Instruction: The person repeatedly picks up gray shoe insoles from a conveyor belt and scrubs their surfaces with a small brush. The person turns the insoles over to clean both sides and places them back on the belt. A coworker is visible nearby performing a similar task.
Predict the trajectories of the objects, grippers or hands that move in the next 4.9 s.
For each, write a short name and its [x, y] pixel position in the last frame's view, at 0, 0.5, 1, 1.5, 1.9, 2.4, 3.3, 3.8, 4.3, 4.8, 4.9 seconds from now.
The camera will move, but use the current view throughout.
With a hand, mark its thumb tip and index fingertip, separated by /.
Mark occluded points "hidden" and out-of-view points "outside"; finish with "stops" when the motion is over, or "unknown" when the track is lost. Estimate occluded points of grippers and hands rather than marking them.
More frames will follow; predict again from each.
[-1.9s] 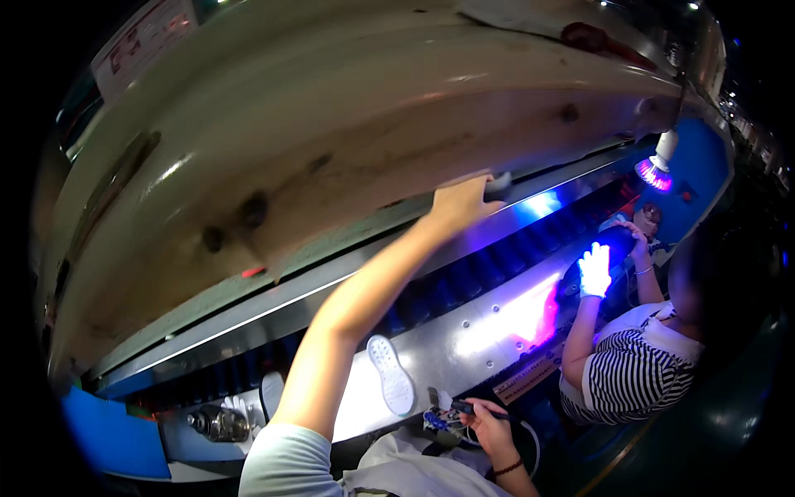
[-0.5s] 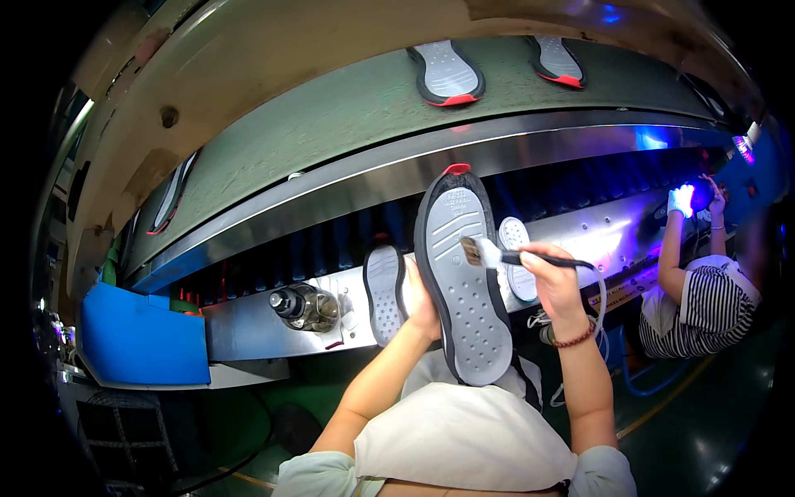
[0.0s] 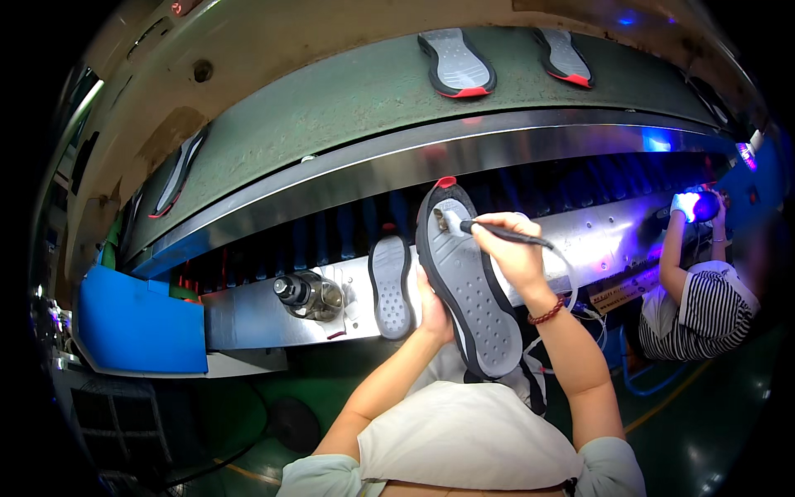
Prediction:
black-handled brush with tube: [482, 229] [518, 301] [531, 243] [549, 306] [552, 273] [562, 315] [557, 287] [574, 313] [586, 300] [586, 309] [586, 291]
gray sole with black rim and red toe: [467, 281] [454, 274] [495, 267] [492, 253] [479, 231] [456, 215] [494, 180] [552, 243] [547, 268] [524, 275] [524, 271]
left hand: [415, 265]/[463, 254] [398, 267]/[450, 250] [436, 254]/[495, 240] [431, 238]/[490, 219] [416, 221]/[484, 197] [388, 209]/[455, 169] [425, 266]/[473, 226] [511, 250]/[524, 240] [500, 254]/[527, 252] [464, 255]/[502, 249] [455, 254]/[494, 250]
right hand: [478, 229]/[477, 221] [514, 310]/[510, 300] [534, 253]/[531, 239] [556, 311]/[548, 298] [558, 286]/[550, 272] [569, 319]/[566, 306] [565, 295]/[558, 279] [574, 328]/[566, 318] [585, 314]/[579, 304] [593, 321]/[588, 312] [587, 305]/[584, 296]

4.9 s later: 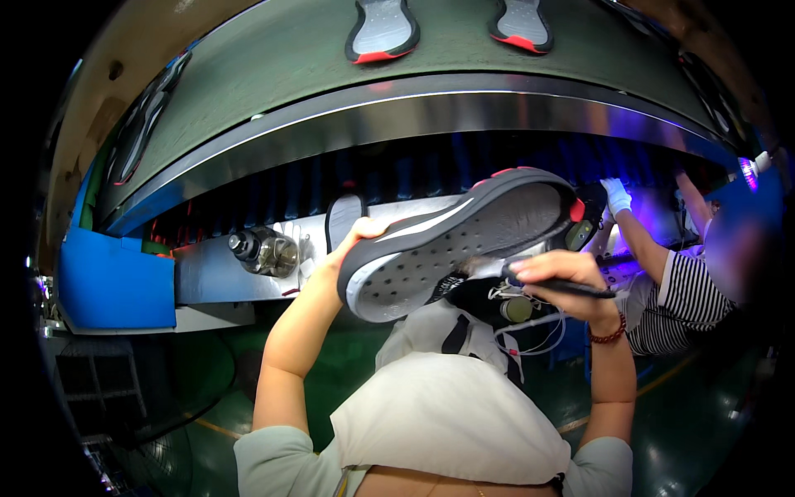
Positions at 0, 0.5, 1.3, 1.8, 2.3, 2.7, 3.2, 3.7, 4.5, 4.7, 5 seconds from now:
black-handled brush with tube: [528, 276] [515, 297] [520, 241] [520, 280] [493, 308] [511, 316] [487, 281] [477, 302] [494, 311] [502, 295] [521, 304]
gray sole with black rim and red toe: [460, 244] [455, 243] [473, 232] [434, 218] [409, 197] [400, 186] [458, 146] [459, 139] [519, 179] [515, 217] [499, 248]
left hand: [382, 218]/[432, 218] [364, 209]/[410, 215] [406, 187]/[484, 187] [362, 188]/[415, 163] [320, 181]/[377, 142] [306, 165]/[361, 128] [380, 211]/[439, 182] [385, 196]/[431, 174] [433, 176]/[470, 175] [465, 194]/[492, 203] [468, 230]/[484, 232]
right hand: [528, 292]/[524, 280] [519, 311]/[515, 299] [521, 250]/[523, 236] [517, 289]/[518, 271] [494, 321]/[492, 309] [523, 323]/[520, 306] [492, 292]/[492, 276] [482, 311]/[481, 294] [509, 317]/[505, 301] [510, 307]/[504, 297] [527, 315]/[516, 312]

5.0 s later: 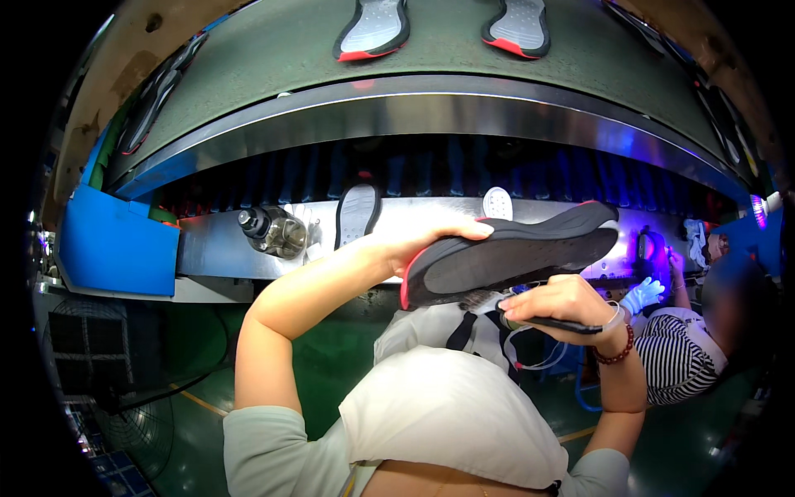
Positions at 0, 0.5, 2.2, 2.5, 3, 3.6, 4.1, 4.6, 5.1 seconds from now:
black-handled brush with tube: [524, 312] [543, 291] [544, 234] [505, 236] [465, 276] [459, 291] [506, 278] [499, 287] [520, 275]
gray sole with black rim and red toe: [509, 255] [489, 250] [476, 239] [473, 242] [475, 234] [475, 237] [470, 242] [461, 246] [442, 254]
left hand: [482, 234]/[495, 237] [450, 222]/[471, 228] [428, 230]/[463, 240] [435, 238]/[464, 247] [431, 229]/[460, 241] [430, 231]/[456, 244] [424, 237]/[459, 249] [408, 247]/[442, 251] [396, 251]/[435, 254]
right hand: [528, 323]/[518, 319] [549, 302]/[543, 294] [541, 238]/[544, 226] [491, 248]/[510, 228] [449, 300]/[464, 275] [450, 311]/[457, 288] [512, 283]/[502, 274] [522, 284]/[503, 280] [552, 282]/[536, 274]

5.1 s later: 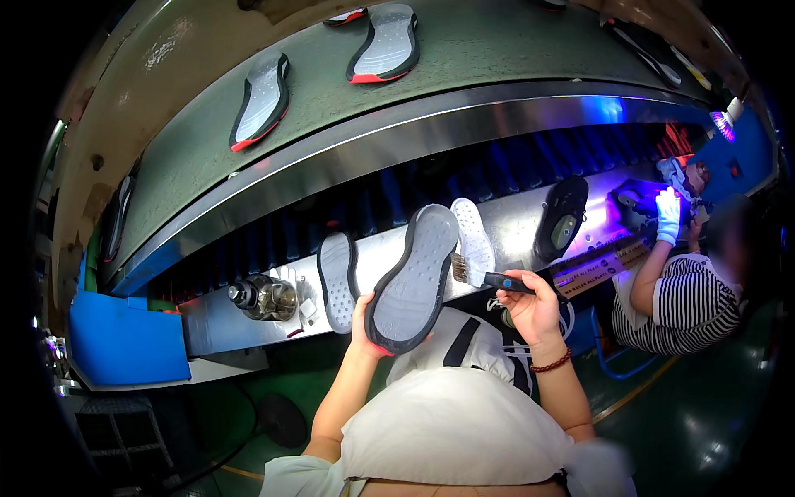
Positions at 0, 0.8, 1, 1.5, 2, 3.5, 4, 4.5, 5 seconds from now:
black-handled brush with tube: [494, 280] [502, 270] [496, 273] [503, 271] [539, 286] [468, 266] [455, 261] [460, 260] [474, 266]
gray sole with black rim and red toe: [414, 281] [397, 289] [396, 292] [401, 282] [542, 180] [536, 26] stops
left hand: [370, 290]/[410, 282] [363, 295]/[395, 291] [361, 299]/[394, 294] [357, 293]/[389, 287] [413, 166]/[460, 169] [313, 123]/[310, 113] [315, 126]/[315, 114] [315, 126]/[313, 116] [320, 110]/[315, 118]
right hand: [529, 277]/[510, 273] [528, 274]/[515, 268] [522, 278]/[510, 271] [524, 278]/[516, 269] [554, 296]/[550, 287] [477, 263]/[470, 256] [450, 264]/[446, 253] [455, 264]/[451, 252] [466, 267]/[463, 254]

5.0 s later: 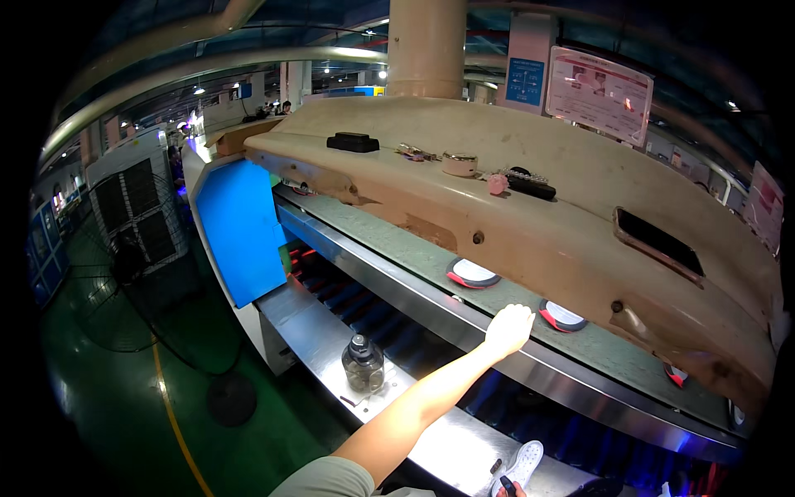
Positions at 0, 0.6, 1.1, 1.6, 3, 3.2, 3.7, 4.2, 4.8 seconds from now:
black-handled brush with tube: [506, 482] [506, 492] [504, 490] [502, 489] [474, 478] [471, 480] outside outside outside
left hand: [533, 318]/[524, 318] [530, 321]/[525, 318] [524, 326]/[521, 317] [525, 326]/[520, 317] [518, 319]/[516, 313] [517, 317]/[515, 308] [520, 315]/[522, 317] [574, 346]/[581, 333] [661, 372]/[655, 329]
right hand: [502, 479]/[507, 470] [500, 484]/[507, 475] [499, 486]/[507, 476] [497, 491]/[505, 480] [482, 487]/[482, 479] [479, 489]/[479, 481] outside outside outside

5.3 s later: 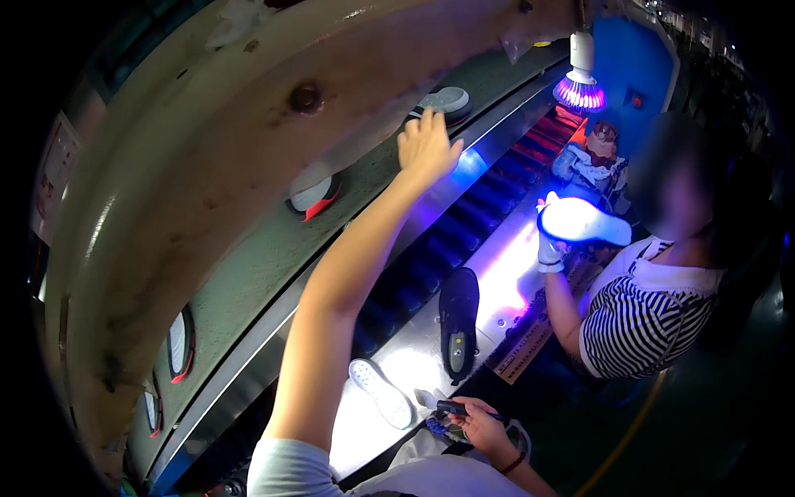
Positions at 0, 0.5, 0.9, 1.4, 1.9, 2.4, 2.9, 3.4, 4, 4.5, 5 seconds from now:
black-handled brush with tube: [451, 408] [462, 406] [443, 416] [428, 432] [307, 449] [278, 446] outside [302, 481] [315, 490] [313, 484] outside
gray sole with black rim and red toe: [440, 106] [411, 156] [369, 291] [307, 471] [275, 486] [289, 481] [289, 462] [293, 470] [271, 456] [234, 454] [230, 460]
left hand: [460, 143]/[438, 112] [426, 164]/[413, 164] [342, 348]/[342, 318] [284, 452]/[348, 428] [256, 468]/[297, 452] [270, 465]/[300, 447] [268, 451]/[297, 430] [270, 452]/[313, 432] [245, 447]/[278, 414] [217, 447]/[243, 410] [207, 449]/[226, 411]
right hand: [467, 405]/[454, 402] [481, 403]/[467, 399] [439, 421]/[436, 412] [437, 426]/[437, 417] [313, 450]/[308, 441] [278, 449]/[276, 444] outside [304, 480]/[296, 470] [321, 490]/[310, 482] [324, 491]/[313, 483] outside

